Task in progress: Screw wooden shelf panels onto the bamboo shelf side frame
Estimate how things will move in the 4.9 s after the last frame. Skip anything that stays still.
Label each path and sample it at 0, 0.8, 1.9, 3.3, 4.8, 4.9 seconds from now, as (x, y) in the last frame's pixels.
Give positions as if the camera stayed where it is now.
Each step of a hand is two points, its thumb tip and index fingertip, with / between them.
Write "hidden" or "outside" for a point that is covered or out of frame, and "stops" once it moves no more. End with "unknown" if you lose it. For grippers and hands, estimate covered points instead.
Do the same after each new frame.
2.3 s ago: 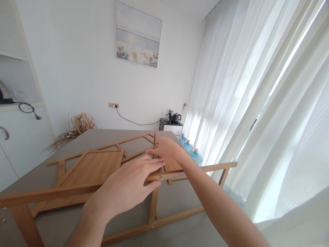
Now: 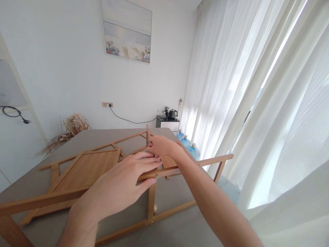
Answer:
metal hex key: (151, 144) (164, 180) (156, 176) stops
right hand: (152, 149)/(155, 153) (169, 182)/(170, 189) (160, 179)/(162, 187) (164, 182)/(167, 193) stops

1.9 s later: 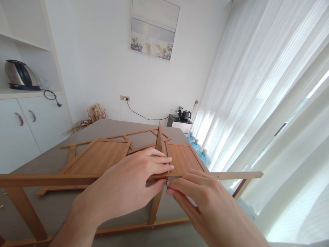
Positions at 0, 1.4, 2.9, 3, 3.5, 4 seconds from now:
right hand: (172, 189)/(173, 200) (176, 194)/(179, 209) (178, 194)/(180, 209) (176, 192)/(179, 208) (178, 194)/(182, 209) (178, 193)/(182, 209)

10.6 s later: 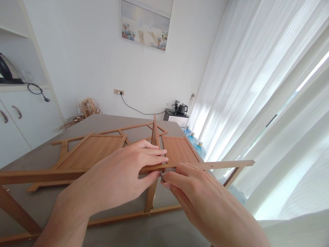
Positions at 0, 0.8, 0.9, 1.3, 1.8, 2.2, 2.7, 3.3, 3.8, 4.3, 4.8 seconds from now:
right hand: (170, 184)/(175, 199) (169, 181)/(172, 195) (169, 179)/(170, 192) (170, 184)/(171, 199) (167, 183)/(173, 198) (170, 188)/(177, 203) (170, 184)/(177, 198) (166, 185)/(171, 198) (170, 181)/(174, 194) (170, 184)/(177, 198) (171, 181)/(175, 194)

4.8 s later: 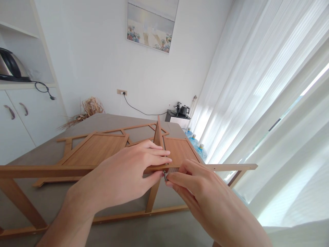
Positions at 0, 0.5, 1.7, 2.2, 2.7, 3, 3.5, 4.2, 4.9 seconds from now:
right hand: (174, 182)/(177, 195) (167, 186)/(177, 201) (173, 184)/(172, 194) (172, 182)/(171, 193) (175, 181)/(171, 190) (174, 181)/(174, 191) (174, 181)/(172, 190) (174, 180)/(174, 189) (175, 179)/(172, 185)

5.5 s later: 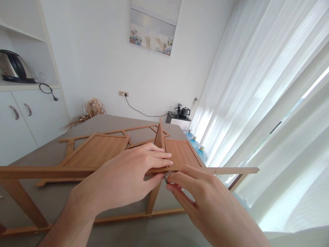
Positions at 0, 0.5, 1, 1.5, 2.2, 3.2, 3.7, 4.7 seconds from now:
right hand: (174, 185)/(169, 193) (171, 189)/(173, 201) (169, 189)/(171, 198) (169, 190)/(174, 199) (170, 189)/(178, 203) (174, 189)/(180, 206) (175, 190)/(178, 204) (191, 195)/(179, 197)

